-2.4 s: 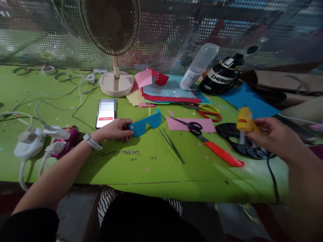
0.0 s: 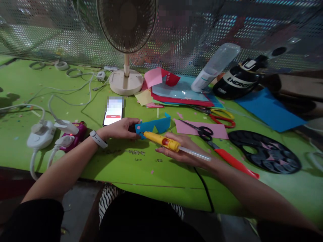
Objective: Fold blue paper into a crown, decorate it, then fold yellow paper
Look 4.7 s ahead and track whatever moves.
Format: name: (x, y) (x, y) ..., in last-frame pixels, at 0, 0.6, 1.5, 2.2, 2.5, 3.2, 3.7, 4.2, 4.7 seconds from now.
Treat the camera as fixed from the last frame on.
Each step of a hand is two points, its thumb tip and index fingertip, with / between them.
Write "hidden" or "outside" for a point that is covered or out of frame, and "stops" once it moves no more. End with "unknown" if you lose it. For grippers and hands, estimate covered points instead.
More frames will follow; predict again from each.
blue paper cutout: (154, 125) (154, 124) (152, 105) (149, 101) (148, 100) (145, 100) (146, 100) (143, 105) (155, 120)
yellow hot glue gun: (165, 142) (190, 140) (261, 142) (258, 145) stops
metal tweezers: (182, 151) (182, 151) (182, 151) (189, 145) (202, 128) (165, 115) (160, 119) (167, 121) (177, 133)
left hand: (141, 139)/(140, 134) (141, 139)/(140, 133) (140, 125)/(136, 118) (138, 123)/(134, 117) (138, 122)/(134, 115) (137, 120)/(132, 115) (137, 120)/(133, 115) (137, 122)/(134, 118) (144, 135)/(142, 131)
right hand: (158, 151)/(166, 148) (178, 148)/(185, 141) (254, 140)/(260, 143) (193, 151)/(186, 146) (195, 136)/(193, 133) (158, 116)/(157, 116) (154, 119)/(152, 119) (161, 122)/(159, 123) (168, 134)/(164, 132)

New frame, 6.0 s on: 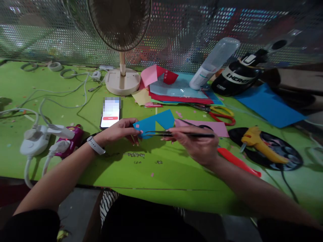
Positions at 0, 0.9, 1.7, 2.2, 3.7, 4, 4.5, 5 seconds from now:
metal tweezers: (179, 134) (172, 126) (175, 127) (177, 127) (177, 128) (177, 127) (179, 126) (203, 116)
left hand: (142, 134)/(140, 132) (144, 135)/(142, 133) (144, 141)/(143, 136) (144, 143)/(144, 138) (144, 144)/(144, 139) (144, 144)/(143, 139) (146, 139)/(141, 139) (143, 136)/(136, 137)
right hand: (171, 136)/(168, 131) (173, 120)/(168, 123) (173, 123)/(170, 123) (175, 122)/(172, 123) (172, 124)/(169, 124) (172, 124)/(169, 125) (174, 122)/(171, 123) (197, 110)/(192, 113)

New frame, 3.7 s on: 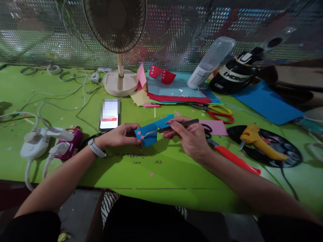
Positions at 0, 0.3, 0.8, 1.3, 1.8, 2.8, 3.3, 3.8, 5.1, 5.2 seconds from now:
blue paper cutout: (155, 126) (155, 126) (155, 126) (153, 125) (151, 125) (153, 117) (154, 117) stops
yellow hot glue gun: (258, 141) (258, 141) (258, 141) (258, 141) (258, 141) (241, 130) (231, 125) (169, 131) stops
metal tweezers: (171, 128) (171, 128) (173, 126) (196, 116) (177, 144) (178, 156) stops
tiny pink paper square: (142, 137) (142, 138) (140, 135) (138, 132) (136, 130) (139, 121) (140, 120) stops
left hand: (143, 145)/(143, 139) (143, 145)/(142, 140) (144, 140)/(140, 139) (142, 137)/(135, 137) (140, 137)/(137, 127) (140, 127)/(139, 112) (140, 127)/(140, 112) (140, 129)/(143, 114) stops
right hand: (170, 124)/(167, 124) (170, 124)/(167, 125) (172, 122)/(169, 123) (194, 109)/(189, 113) (178, 151)/(169, 150) unknown

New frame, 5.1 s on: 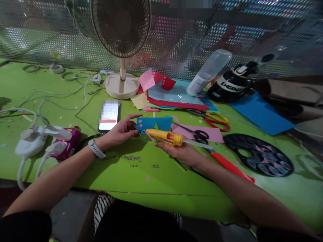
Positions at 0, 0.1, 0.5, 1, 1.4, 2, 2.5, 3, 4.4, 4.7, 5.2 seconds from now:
blue paper cutout: (154, 122) (154, 122) (155, 122) (152, 119) (152, 116) stops
yellow hot glue gun: (167, 137) (167, 137) (168, 137) (203, 136) (251, 146) (252, 150) stops
metal tweezers: (177, 161) (177, 161) (177, 161) (177, 161) (177, 161) (177, 152) (181, 147) (184, 150) (204, 119) (205, 120) (209, 120)
tiny pink paper square: (141, 125) (141, 125) (141, 125) (139, 123) stops
left hand: (139, 132)/(143, 117) (139, 132)/(143, 117) (139, 132)/(143, 117) (137, 129)/(139, 116) stops
right hand: (156, 143)/(151, 138) (156, 144)/(152, 138) (157, 143)/(152, 139) (195, 142)/(200, 136) (246, 149)/(253, 147) (180, 160)/(188, 160) (182, 156)/(184, 158) (187, 157)/(179, 148) (188, 119)/(185, 121) (189, 118)/(186, 121) (190, 117)/(192, 119)

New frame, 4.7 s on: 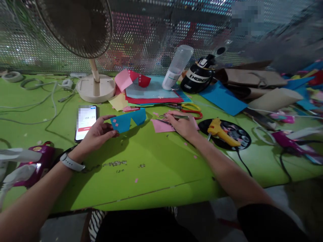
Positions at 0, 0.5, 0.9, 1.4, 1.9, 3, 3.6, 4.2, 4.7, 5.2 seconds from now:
blue paper cutout: (129, 119) (129, 119) (131, 123) (135, 129) (135, 130) (135, 130) (135, 129) (136, 129) (138, 133) (136, 136)
metal tweezers: (174, 117) (177, 116) (150, 125) (148, 125) (148, 125) (150, 126) (151, 126) (152, 126) (151, 128) (148, 132)
tiny pink paper square: (117, 124) (117, 126) (119, 129) (122, 133) (123, 134) (123, 134) (123, 134) (122, 134) (124, 136) (122, 138)
tiny pink paper square: (156, 115) (156, 120) (124, 136) (124, 139) (125, 140) (125, 139) (124, 139) (125, 139) (125, 141) (123, 142)
left hand: (117, 132)/(116, 118) (118, 133)/(117, 118) (118, 136)/(118, 120) (121, 141)/(125, 125) (121, 142)/(126, 125) (121, 142)/(126, 125) (121, 142)/(125, 125) (121, 142)/(125, 125) (124, 145)/(127, 126) (126, 143)/(125, 125)
right hand: (166, 115)/(164, 117) (166, 114)/(168, 115) (139, 122)/(145, 121) (137, 124)/(142, 122) (137, 125)/(142, 124) (138, 125)/(144, 123) (139, 124)/(145, 123) (146, 121)/(145, 121) (139, 131)/(138, 128) (136, 133)/(135, 132)

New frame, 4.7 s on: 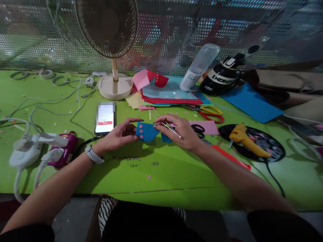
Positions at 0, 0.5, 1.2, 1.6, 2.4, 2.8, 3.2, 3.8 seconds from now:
blue paper cutout: (155, 130) (152, 133) (153, 129) (150, 125) (140, 126) (141, 125) (141, 126) (142, 129)
yellow hot glue gun: (245, 140) (245, 140) (245, 140) (245, 140) (245, 140) (245, 140) (241, 134) hidden
metal tweezers: (168, 126) (166, 129) (167, 126) (170, 121) (168, 120) (174, 139) (171, 140) (171, 140)
tiny pink paper square: (141, 131) (138, 133) (137, 129) (133, 125) hidden hidden hidden hidden
left hand: (140, 139)/(144, 122) (142, 138)/(141, 121) (140, 133)/(139, 118) (137, 129)/(133, 115) (133, 123)/(131, 124) (133, 123)/(130, 123) (134, 120)/(134, 116) (136, 124)/(138, 121)
right hand: (156, 127)/(155, 125) (153, 129)/(152, 128) (155, 128)/(153, 123) (159, 123)/(156, 118) (167, 121)/(158, 119) (178, 135)/(166, 132) (242, 141)/(245, 141) unknown

